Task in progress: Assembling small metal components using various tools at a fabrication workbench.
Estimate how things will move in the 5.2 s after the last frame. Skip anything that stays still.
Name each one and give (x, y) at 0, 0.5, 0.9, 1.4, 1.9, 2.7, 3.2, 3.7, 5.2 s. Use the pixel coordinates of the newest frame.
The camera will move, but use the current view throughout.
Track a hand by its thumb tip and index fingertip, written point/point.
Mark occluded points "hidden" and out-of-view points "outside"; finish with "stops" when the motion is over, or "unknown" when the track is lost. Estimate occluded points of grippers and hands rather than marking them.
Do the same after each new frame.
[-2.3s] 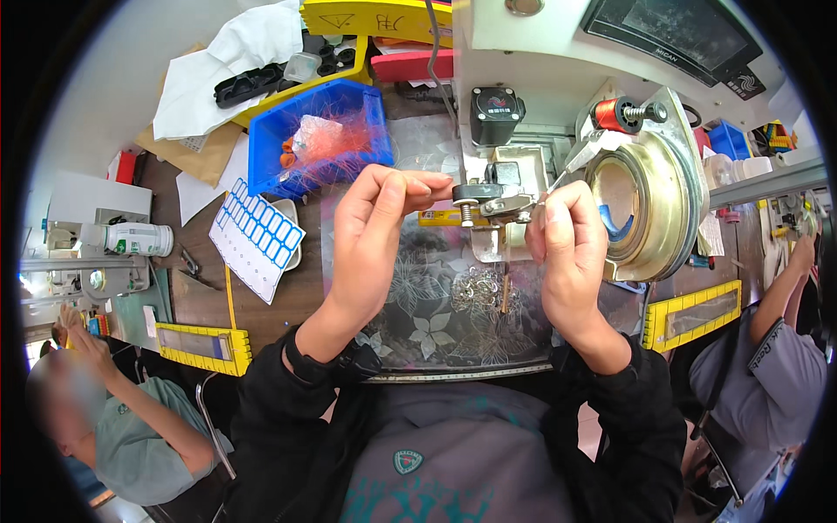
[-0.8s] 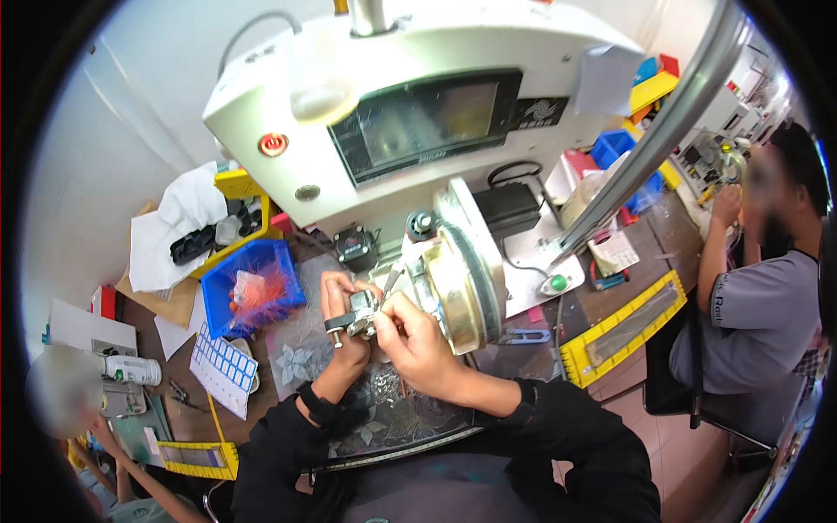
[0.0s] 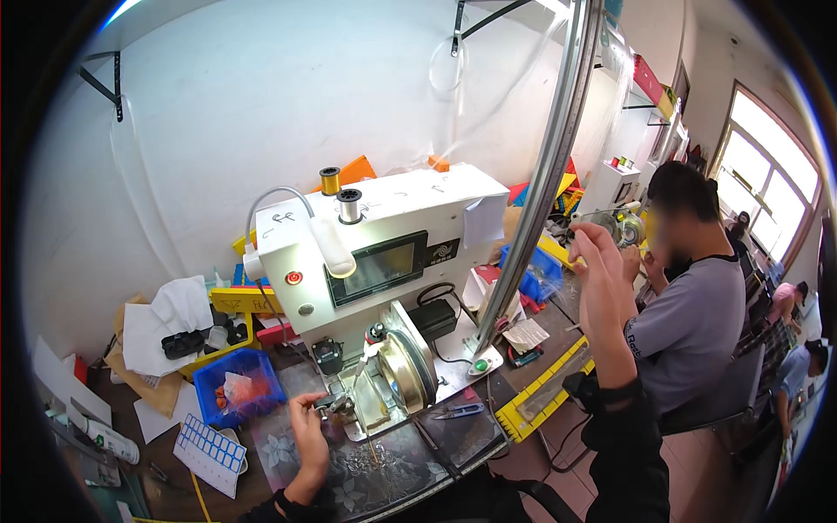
left hand: (313, 405)/(317, 397) (318, 410)/(318, 400) (318, 411)/(319, 400) (324, 413)/(319, 401) (316, 419)/(309, 406) (347, 490)/(363, 489) (332, 507)/(344, 509) (284, 471)/(286, 474) (373, 442)/(375, 435)
right hand: (580, 235)/(572, 231) (576, 200)/(568, 190) (568, 211)/(563, 208) (574, 205)/(565, 194) (555, 234)/(554, 235) (411, 513)/(407, 504) (393, 484)/(406, 472) (443, 432)/(462, 427) (458, 368)/(460, 367)

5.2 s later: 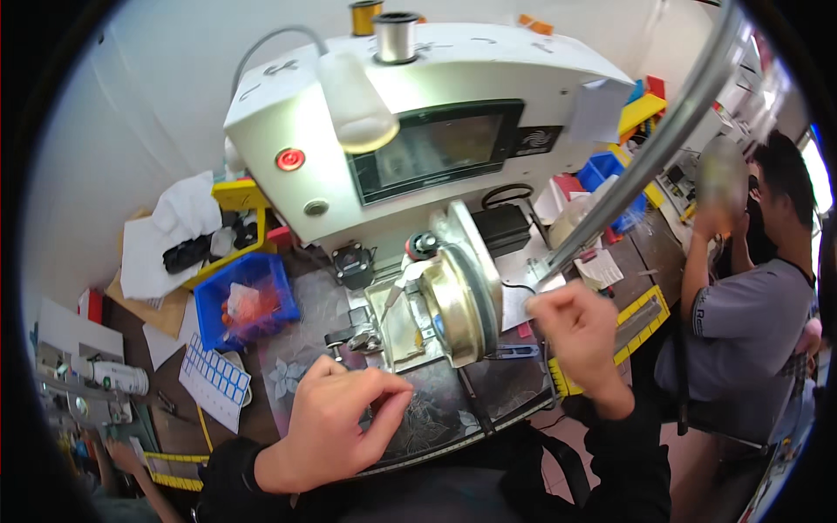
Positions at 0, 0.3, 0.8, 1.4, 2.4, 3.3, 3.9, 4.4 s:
left hand: (399, 401)/(403, 395) (397, 354)/(398, 317) (417, 330)/(421, 315) (321, 374)/(331, 368) (338, 357)/(339, 349) (316, 362)/(322, 352) (341, 330)/(357, 313) (348, 333)/(353, 327)
right hand: (527, 309)/(528, 307) (477, 298)/(471, 293) (473, 312)/(465, 300) (528, 282)/(543, 302) (527, 285)/(529, 289) (573, 266)/(579, 294) (508, 394)/(529, 387) (438, 448)/(462, 435)

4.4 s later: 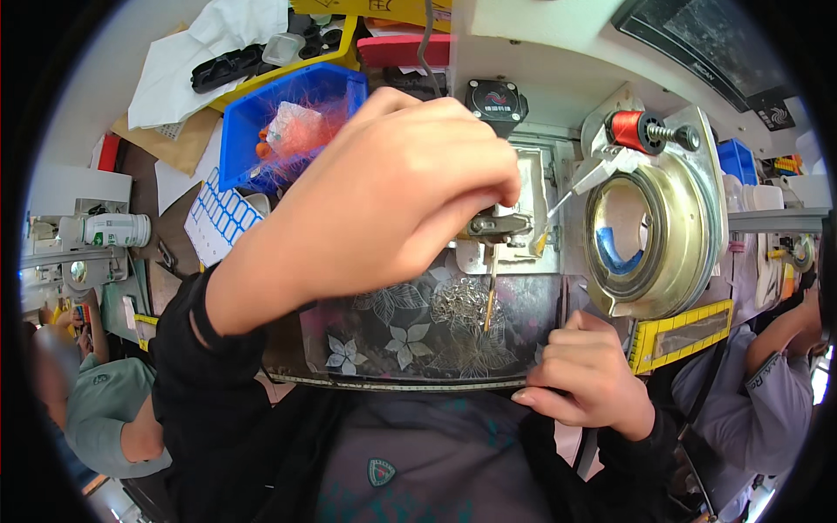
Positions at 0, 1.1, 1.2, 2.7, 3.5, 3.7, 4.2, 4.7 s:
thin wooden applicator stick: (492, 290) (492, 290) (492, 290) hidden (587, 348) (585, 348) (577, 340) (573, 336)
left hand: (471, 204)/(487, 199) (513, 286)/(542, 262) (508, 237)/(533, 216) (531, 348)/(557, 345) (450, 318)/(475, 320) (453, 319)/(476, 320) (458, 322)/(479, 324) (463, 324)/(480, 325)
right hand: (513, 393)/(549, 386) (542, 215)/(527, 232) (538, 207)/(519, 213) (498, 306)/(488, 273) (567, 476)/(591, 406) (565, 481)/(593, 404) (545, 478)/(574, 407) (541, 468)/(569, 416)

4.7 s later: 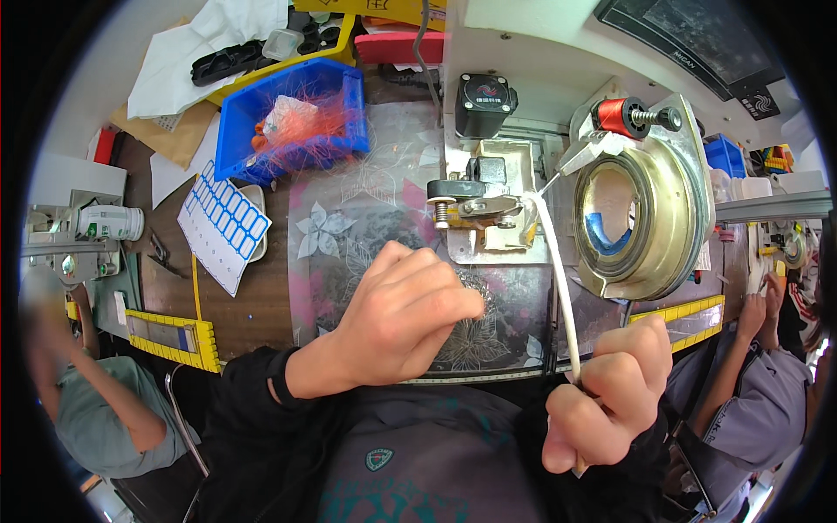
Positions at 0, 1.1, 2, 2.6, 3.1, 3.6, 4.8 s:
thin wooden applicator stick: (566, 307) (514, 231) (534, 286) (557, 299) (508, 254) (512, 257) (512, 277)
right hand: (539, 451)/(565, 401) (493, 264)/(502, 254) (522, 354)/(533, 352) (528, 398)/(548, 398) (478, 309)/(497, 301) (495, 309)/(500, 287) (596, 309)/(601, 319)

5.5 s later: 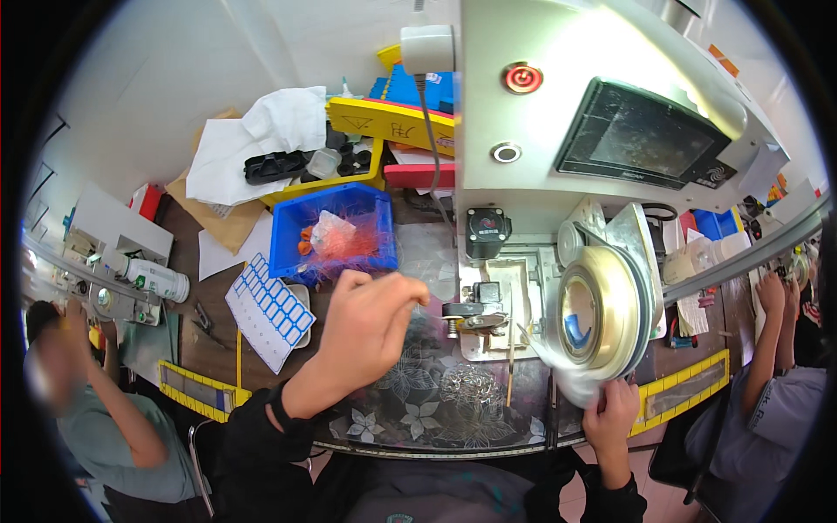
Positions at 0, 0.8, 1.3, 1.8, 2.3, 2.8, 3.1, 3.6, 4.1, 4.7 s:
left hand: (410, 306)/(422, 304) (438, 326)/(446, 288) (458, 342)/(457, 302) unknown

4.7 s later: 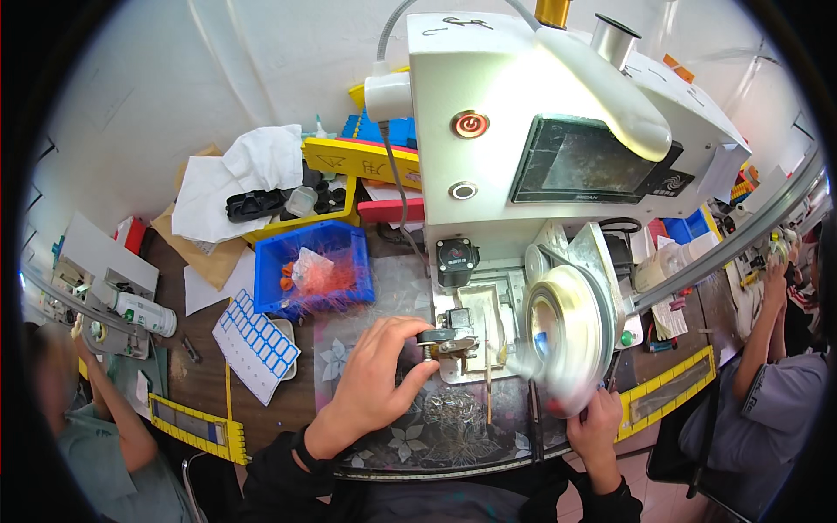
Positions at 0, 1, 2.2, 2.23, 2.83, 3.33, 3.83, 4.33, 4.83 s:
blue thread snips: hidden hidden (552, 433) (550, 433) (526, 446) (496, 378) (496, 370) (489, 428) (544, 419)
right hand: (576, 398)/(579, 397) (575, 397)/(584, 382) (545, 434)/(549, 412) (539, 439)/(543, 418) (522, 452)/(514, 443) (511, 363)/(476, 394) (508, 353)/(479, 385) (489, 415)/(471, 443) (530, 418)/(535, 404)

